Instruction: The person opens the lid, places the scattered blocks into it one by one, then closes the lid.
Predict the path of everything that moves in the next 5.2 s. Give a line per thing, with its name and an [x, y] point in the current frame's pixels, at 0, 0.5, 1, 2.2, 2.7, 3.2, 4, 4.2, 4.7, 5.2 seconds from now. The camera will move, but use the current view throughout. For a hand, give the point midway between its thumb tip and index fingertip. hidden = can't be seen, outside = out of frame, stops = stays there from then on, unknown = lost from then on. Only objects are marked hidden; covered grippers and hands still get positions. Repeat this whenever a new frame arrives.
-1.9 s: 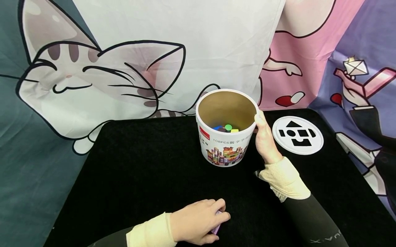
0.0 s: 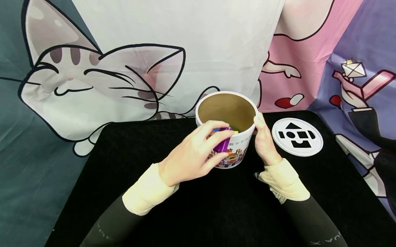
purple block: [222, 140] [221, 119] [216, 111] hidden hidden hidden hidden hidden hidden hidden
left hand: [231, 144] [230, 121] [224, 109] [217, 106] [200, 104] [195, 112] [199, 119] stops
right hand: [253, 112] [253, 112] [253, 112] [253, 112] [253, 112] [252, 113] [253, 112] [256, 110] [279, 110] [278, 134]

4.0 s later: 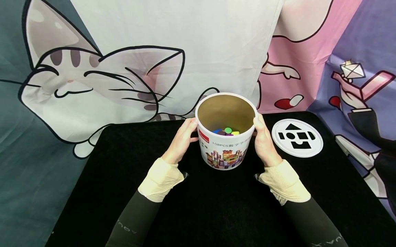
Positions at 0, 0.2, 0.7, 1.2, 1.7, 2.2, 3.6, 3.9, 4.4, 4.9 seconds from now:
white round lid with shape cutouts: [297, 138] [297, 138] [297, 138] [297, 138] [297, 138] [297, 115] [280, 88] [253, 98] [237, 109] [228, 112]
right hand: [252, 113] [255, 111] [279, 111] [278, 135] [279, 138] [282, 122] [312, 100] [286, 105] [268, 111] [260, 113]

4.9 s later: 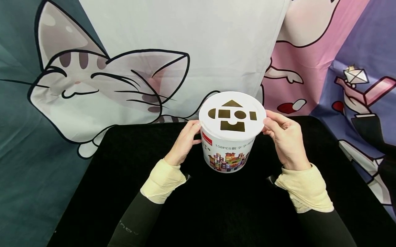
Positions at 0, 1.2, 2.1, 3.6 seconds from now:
right hand: [263, 116] [253, 116] [252, 115] unknown

